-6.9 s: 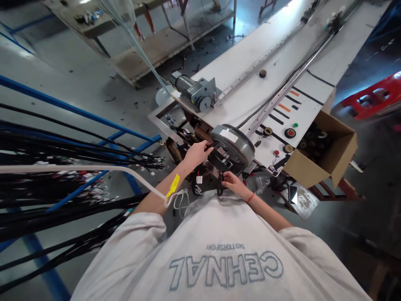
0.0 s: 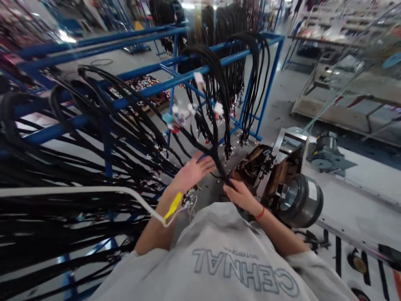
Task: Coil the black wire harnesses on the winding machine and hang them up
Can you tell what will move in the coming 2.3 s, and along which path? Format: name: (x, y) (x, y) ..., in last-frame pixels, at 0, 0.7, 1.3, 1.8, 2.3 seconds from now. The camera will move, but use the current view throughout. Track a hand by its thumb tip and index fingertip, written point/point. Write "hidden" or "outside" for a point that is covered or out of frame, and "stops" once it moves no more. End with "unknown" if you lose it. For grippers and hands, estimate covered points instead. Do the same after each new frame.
black wire harness: (223, 174) (290, 181) (243, 181) (281, 185) (272, 186)
left hand: (212, 167)/(220, 165) (283, 182)/(274, 190) unknown
right hand: (221, 186)/(225, 191) (330, 163)/(318, 172) (269, 181)/(268, 188) (281, 193)/(282, 194) (280, 191)/(282, 189)

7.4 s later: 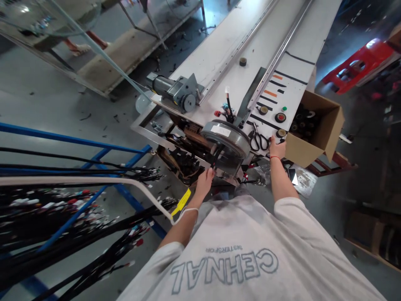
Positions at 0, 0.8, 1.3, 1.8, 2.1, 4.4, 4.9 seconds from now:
black wire harness: (216, 159) (213, 166) (207, 167) (213, 163) (215, 162) (214, 154) (217, 158)
left hand: (212, 168)/(214, 176) (197, 196)/(196, 197) (199, 190)/(199, 189) (208, 174)/(201, 168) (213, 172)/(209, 169) (206, 192)/(206, 195) (209, 164)/(214, 171)
right hand: (272, 136)/(282, 142) (271, 137)/(282, 141) (271, 138)/(282, 142) (271, 137)/(281, 141) (271, 138)/(281, 141) (270, 139)/(280, 141) (247, 116)/(249, 114)

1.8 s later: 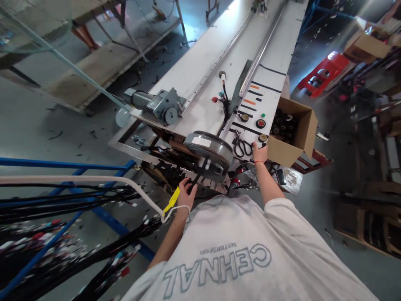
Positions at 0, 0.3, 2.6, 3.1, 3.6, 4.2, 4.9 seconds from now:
black wire harness: (200, 173) (202, 171) (201, 164) (204, 167) (206, 165) (211, 131) (213, 133)
black scissors: (242, 145) (242, 145) (242, 145) (242, 145) (242, 145) (244, 150) (248, 165)
left hand: (195, 185)/(189, 179) (200, 182)/(196, 179) (195, 204)/(196, 207) (196, 175)/(202, 180) (204, 161)/(205, 167) (191, 157)/(186, 159) (196, 161)/(197, 169)
right hand: (255, 142)/(265, 145) (255, 142)/(265, 145) (254, 143)/(264, 145) (229, 125)/(231, 122) (214, 134)/(213, 137) (246, 159)/(248, 154) (240, 162)/(244, 174)

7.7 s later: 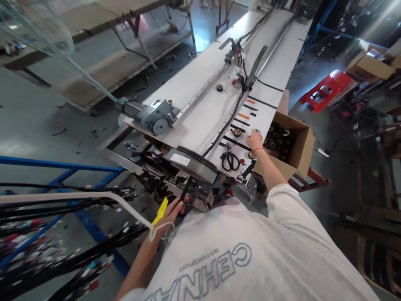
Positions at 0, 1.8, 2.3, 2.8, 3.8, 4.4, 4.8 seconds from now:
black wire harness: (206, 156) (188, 179) (187, 183) (182, 185) (208, 141) stops
left hand: (186, 200)/(188, 200) (182, 193)/(183, 194) (180, 200)/(180, 203) (178, 201)/(180, 202) (179, 209)/(178, 209) (161, 225)/(167, 227) (173, 208)/(177, 212)
right hand: (245, 137)/(248, 132) (183, 196)/(186, 194) unknown

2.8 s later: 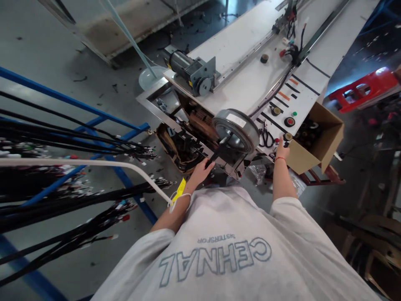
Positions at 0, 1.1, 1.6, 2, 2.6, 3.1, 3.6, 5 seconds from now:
black wire harness: (218, 150) (246, 115) (249, 114) (252, 112) (255, 109) (257, 109) (264, 104) (268, 95)
left hand: (214, 163)/(213, 165) (208, 172)/(206, 172) (200, 179)/(201, 183) (212, 167)/(211, 173) (221, 159)/(218, 161) (207, 169)/(207, 165) (213, 133)/(206, 128) (208, 164)/(209, 164)

